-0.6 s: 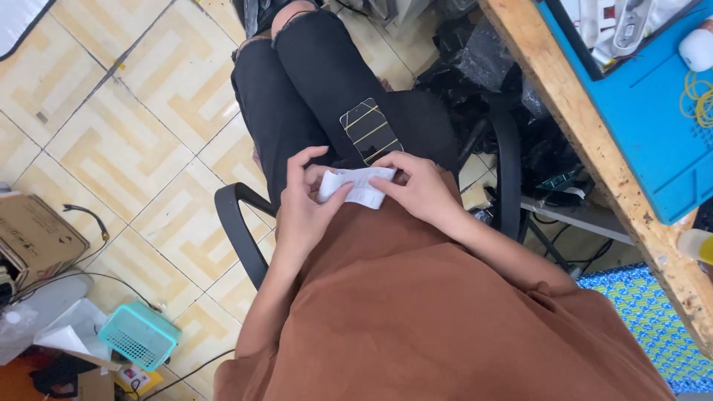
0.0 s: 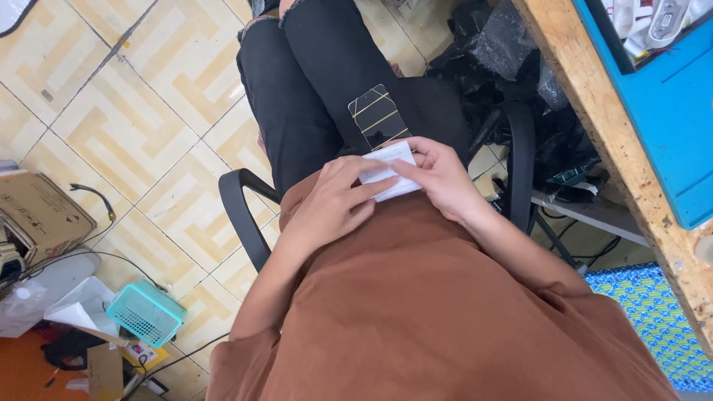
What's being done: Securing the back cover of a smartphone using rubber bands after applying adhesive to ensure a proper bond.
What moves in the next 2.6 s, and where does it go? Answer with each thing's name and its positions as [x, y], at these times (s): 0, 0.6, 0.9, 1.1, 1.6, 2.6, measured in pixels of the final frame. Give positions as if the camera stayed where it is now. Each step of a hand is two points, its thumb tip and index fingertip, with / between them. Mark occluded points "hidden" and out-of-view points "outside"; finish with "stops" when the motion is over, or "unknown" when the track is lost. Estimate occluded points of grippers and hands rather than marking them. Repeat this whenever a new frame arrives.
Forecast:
white paper slip: [390, 170] [392, 164] [398, 180] [402, 184] [402, 164] [400, 130]
left hand: [381, 198]/[395, 178] [392, 177]/[390, 143] [387, 184]/[385, 174] [390, 183]/[385, 184] [390, 160]/[392, 158] [374, 121]/[367, 114]
right hand: [398, 155]/[390, 141] [398, 159]/[411, 119] [393, 190]/[391, 167] [405, 185]/[398, 174] [406, 161]/[403, 151] [415, 142]/[407, 136]

